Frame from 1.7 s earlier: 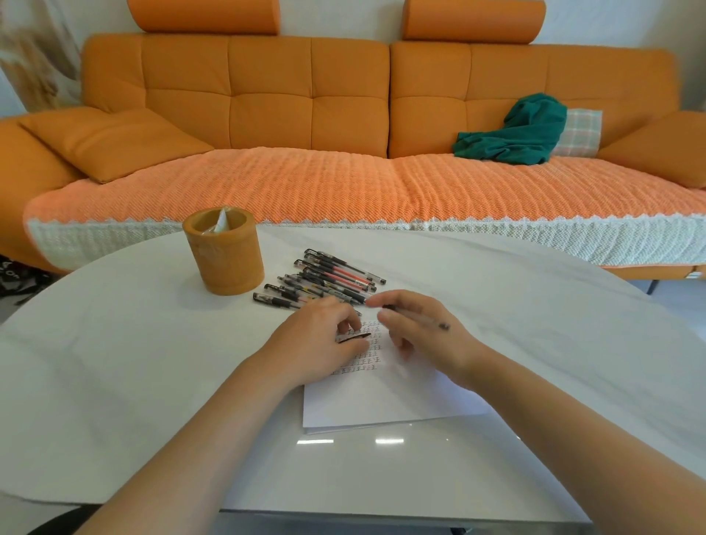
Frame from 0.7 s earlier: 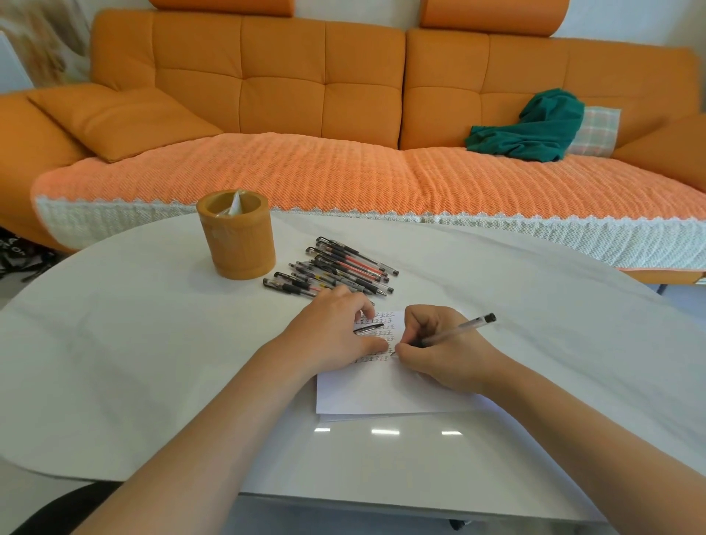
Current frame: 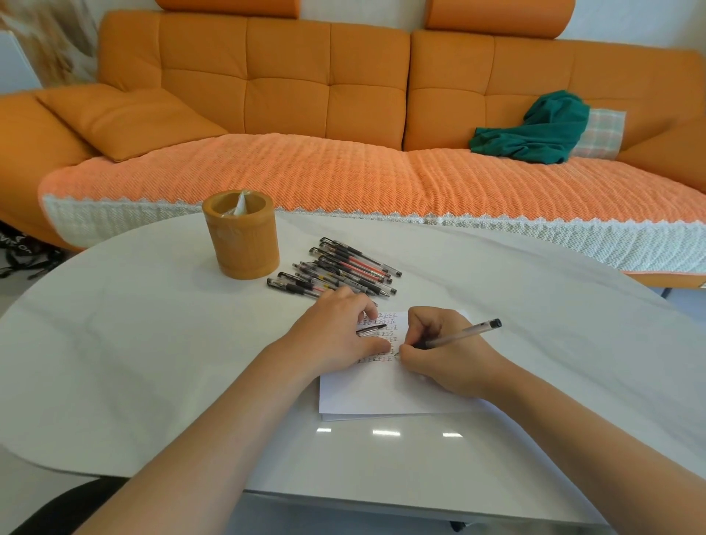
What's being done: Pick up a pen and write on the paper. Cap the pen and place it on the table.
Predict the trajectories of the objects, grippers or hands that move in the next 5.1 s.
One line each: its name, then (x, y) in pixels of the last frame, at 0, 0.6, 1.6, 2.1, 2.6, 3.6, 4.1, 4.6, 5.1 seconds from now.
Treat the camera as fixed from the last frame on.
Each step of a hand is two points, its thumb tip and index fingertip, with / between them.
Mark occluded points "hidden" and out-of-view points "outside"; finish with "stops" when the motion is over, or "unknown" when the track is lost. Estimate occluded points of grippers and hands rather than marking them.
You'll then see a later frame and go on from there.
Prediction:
black gel pen: (452, 336) (451, 341) (456, 333) (431, 315) (411, 301) (410, 324) (373, 296) (355, 305) (303, 295)
clear pen cap with black clip: (371, 328) (371, 328) (370, 328) (373, 316) (366, 303) hidden hidden hidden hidden
left hand: (392, 343)/(378, 312) (392, 343)/(377, 313) (391, 343)/(379, 313) (364, 310)/(367, 312) (356, 297)/(364, 298) (390, 327)/(382, 342) (347, 292)/(350, 302) (330, 286)/(332, 288) (276, 274)/(291, 254)
right hand: (406, 351)/(419, 351) (406, 354)/(419, 354) (406, 348)/(419, 349) (434, 303)/(399, 282) (410, 298)/(393, 293) (359, 337)/(416, 336) (372, 299)/(370, 300) (354, 310)/(343, 299) (313, 299)/(311, 296)

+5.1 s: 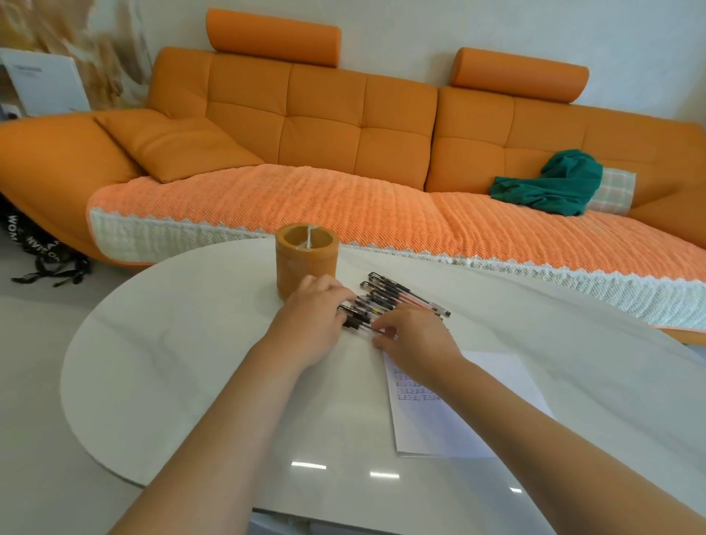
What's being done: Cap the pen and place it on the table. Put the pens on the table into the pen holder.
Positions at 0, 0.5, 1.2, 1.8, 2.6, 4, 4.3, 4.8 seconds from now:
black gel pen: (368, 328) (382, 341) (370, 352) stops
bunch of red gel pens: (400, 298) (400, 298) (378, 315) (390, 318) (387, 319) (324, 298) (324, 300) (338, 184)
left hand: (345, 306)/(356, 287) (359, 320)/(364, 298) (357, 304)/(373, 295) (356, 306)/(371, 302) (355, 309)/(371, 303) (334, 263)/(341, 226) (333, 272)/(344, 246) (306, 263)/(286, 229)
right hand: (375, 333)/(371, 329) (394, 319)/(392, 322) (379, 315)/(385, 319) (408, 298)/(414, 303) (401, 293)/(407, 300) (324, 305)/(310, 304) (323, 305)/(308, 297) (340, 186)/(332, 175)

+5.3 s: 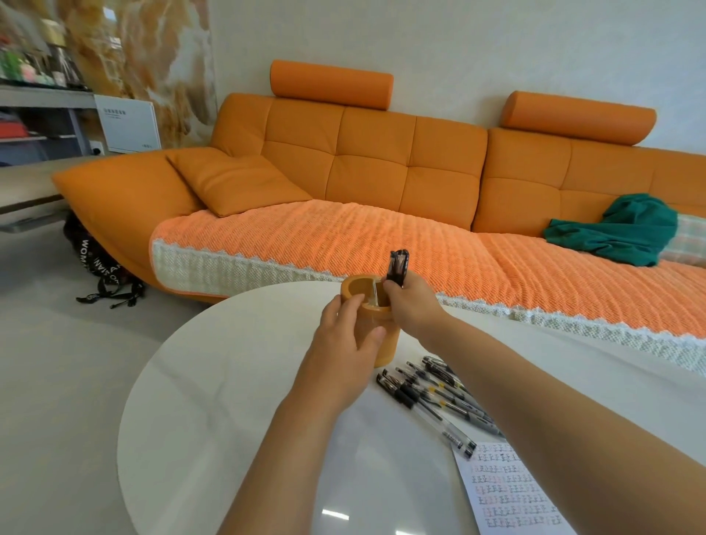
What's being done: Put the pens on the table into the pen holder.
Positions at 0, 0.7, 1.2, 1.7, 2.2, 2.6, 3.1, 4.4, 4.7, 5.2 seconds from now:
bunch of black and gray pens: (436, 407) (436, 407) (417, 392) (408, 397) (413, 351) (403, 366) (395, 358) (414, 274) (398, 250) (371, 270)
left hand: (379, 321)/(362, 287) (389, 321)/(388, 304) (402, 391)/(411, 350) (405, 400)/(403, 375) (408, 332)/(408, 307) (408, 325)/(421, 294) (406, 322)/(417, 284) (360, 328)/(359, 290) (367, 320)/(371, 296) (353, 298)/(345, 268)
right hand: (388, 278)/(384, 291) (422, 338)/(420, 329) (437, 405)/(434, 382) (441, 405)/(426, 392) (408, 366)/(403, 364) (395, 369)/(379, 345) (381, 355)/(381, 318) (407, 271)/(396, 257) (390, 244)/(385, 227) (364, 273)/(367, 274)

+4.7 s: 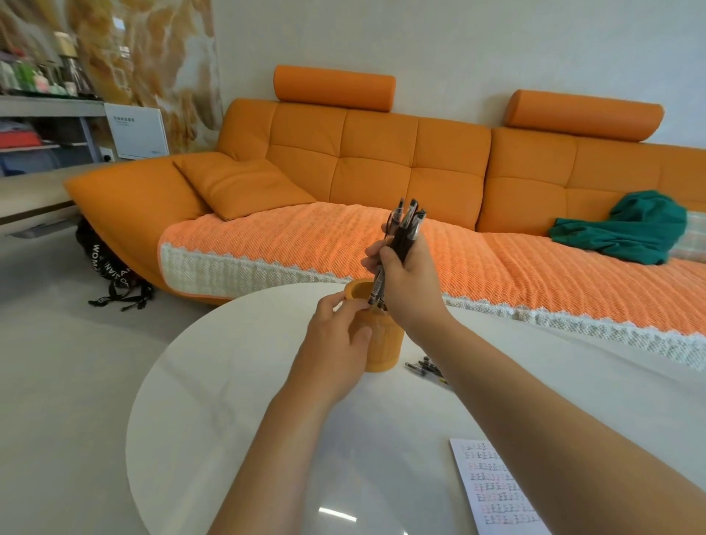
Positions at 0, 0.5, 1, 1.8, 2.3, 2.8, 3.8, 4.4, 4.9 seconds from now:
bunch of black and gray pens: (396, 252) (370, 271) (371, 288) (371, 296) (371, 296) (371, 296) (371, 296) (366, 288) (362, 289)
small bunch of black pens: (428, 372) (428, 372) (428, 372) (460, 376) (458, 395) (449, 396) (447, 330) (401, 257) (376, 282)
left hand: (366, 321)/(370, 297) (352, 300)/(344, 270) (374, 298)/(365, 262) (442, 373)/(450, 341) (441, 389)/(450, 363) (442, 391)/(446, 384) (368, 273)/(378, 251) (357, 269)/(363, 260) (349, 271)/(369, 258)
right hand: (387, 245)/(383, 230) (363, 274)/(366, 276) (364, 295)/(352, 283) (457, 382)/(456, 365) (461, 392)/(445, 377) (458, 395)/(446, 387) (440, 321)/(427, 302) (393, 253)/(391, 234) (371, 289)/(384, 297)

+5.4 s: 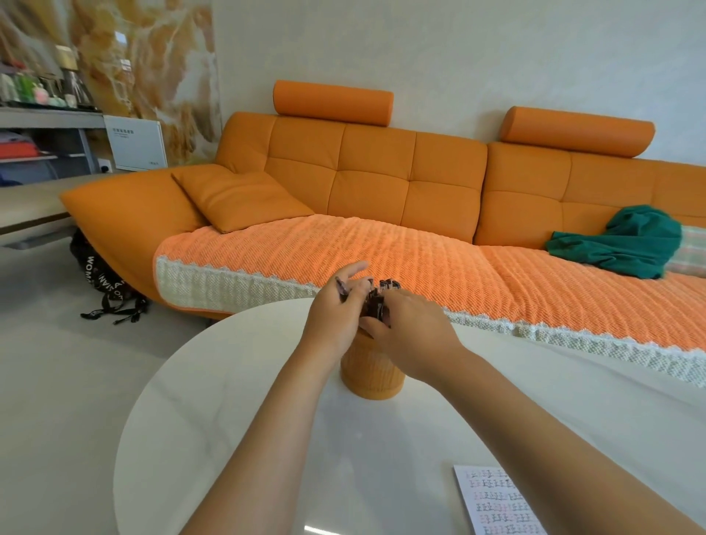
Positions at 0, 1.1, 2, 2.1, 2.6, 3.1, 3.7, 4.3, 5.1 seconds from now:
bunch of clear black-capped pens: (504, 385) (504, 385) (486, 385) (485, 393) (479, 408) (499, 379) (441, 266) (402, 274) (378, 299)
left hand: (365, 278)/(366, 258) (367, 284)/(375, 272) (456, 382)/(464, 346) (456, 389)/(463, 350) (454, 398)/(459, 392) (493, 345)/(497, 332) (357, 283)/(364, 254) (361, 295)/(367, 275) (365, 275)/(370, 258)
right hand: (363, 312)/(377, 310) (376, 309)/(370, 284) (486, 394)/(467, 368) (495, 395)/(466, 367) (480, 404)/(466, 395) (479, 378)/(464, 376) (431, 264)/(426, 236) (397, 272)/(392, 263) (362, 321)/(378, 329)

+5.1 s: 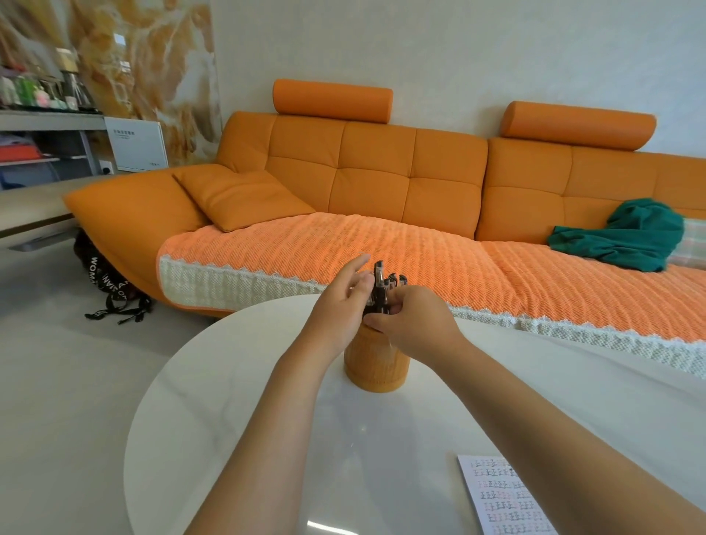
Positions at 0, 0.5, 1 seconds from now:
left hand: (368, 269)/(373, 252) (363, 275)/(365, 259) (363, 277)/(360, 277)
right hand: (366, 315)/(381, 322) (398, 307)/(372, 259) (401, 324)/(393, 311)

